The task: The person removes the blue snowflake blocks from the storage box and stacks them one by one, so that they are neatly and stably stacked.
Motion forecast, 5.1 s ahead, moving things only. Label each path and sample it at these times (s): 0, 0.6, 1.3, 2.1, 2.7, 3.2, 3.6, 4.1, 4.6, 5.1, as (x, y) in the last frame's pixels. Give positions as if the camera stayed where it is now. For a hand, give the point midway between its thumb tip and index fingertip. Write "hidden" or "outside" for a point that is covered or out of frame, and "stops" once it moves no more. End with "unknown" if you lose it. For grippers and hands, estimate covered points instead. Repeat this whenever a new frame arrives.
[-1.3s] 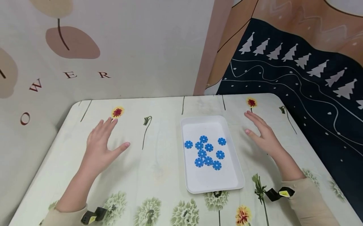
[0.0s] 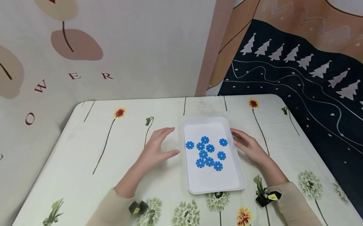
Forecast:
blue snowflake block: (223, 143) (223, 143) (223, 143) (223, 143) (223, 143) (223, 143) (222, 143) (219, 141) (218, 139) (212, 137)
left hand: (172, 140) (191, 140) (211, 139) (220, 141) (221, 143) (221, 144) (220, 144) (218, 142) (216, 139) (209, 139)

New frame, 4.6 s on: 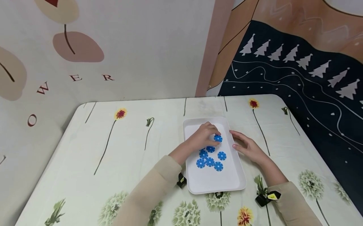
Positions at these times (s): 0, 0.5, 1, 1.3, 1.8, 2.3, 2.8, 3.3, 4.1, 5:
blue snowflake block: (218, 139) (212, 138) (201, 141) (194, 143) (180, 147) (170, 150) (168, 151) (167, 153) stops
left hand: (216, 140) (209, 139) (199, 143) (191, 145) (177, 148) (167, 151) (164, 153) (164, 155) (164, 154) (182, 157)

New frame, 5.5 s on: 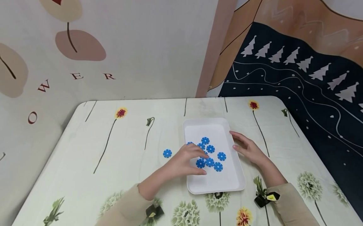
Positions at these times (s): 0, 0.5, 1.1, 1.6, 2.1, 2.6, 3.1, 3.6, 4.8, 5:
blue snowflake block: (218, 166) (218, 166) (218, 166) (218, 166) (218, 168) (218, 165) (216, 162) (209, 158) (178, 153) (175, 154)
left hand: (202, 167) (215, 170) (216, 169) (216, 170) (215, 171) (216, 168) (214, 164) (206, 160) (175, 155) (172, 155)

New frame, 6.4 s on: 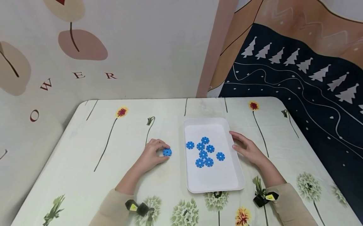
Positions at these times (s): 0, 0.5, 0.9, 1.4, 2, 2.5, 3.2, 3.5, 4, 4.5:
left hand: (165, 154) (164, 154) (164, 154) (165, 152) (173, 147) (199, 155) (214, 156) (215, 157) stops

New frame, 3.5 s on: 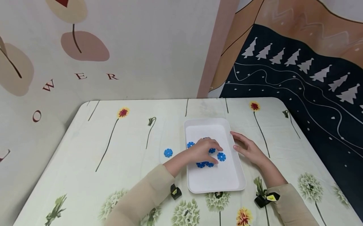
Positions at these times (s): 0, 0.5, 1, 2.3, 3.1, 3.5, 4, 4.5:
blue snowflake block: (221, 157) (221, 157) (222, 157) (220, 155) (211, 151) (204, 152) (193, 150) (181, 149)
left hand: (216, 158) (218, 158) (219, 159) (217, 157) (209, 154) (202, 153) (190, 152) (177, 151)

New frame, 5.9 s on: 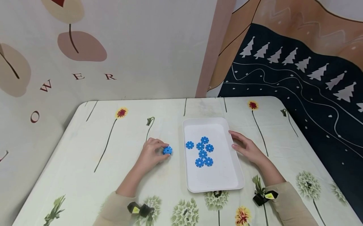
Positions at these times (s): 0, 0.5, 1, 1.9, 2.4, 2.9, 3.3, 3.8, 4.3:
left hand: (164, 151) (164, 153) (163, 152) (163, 153) (163, 149) (173, 148) (188, 154) (200, 162) (204, 163)

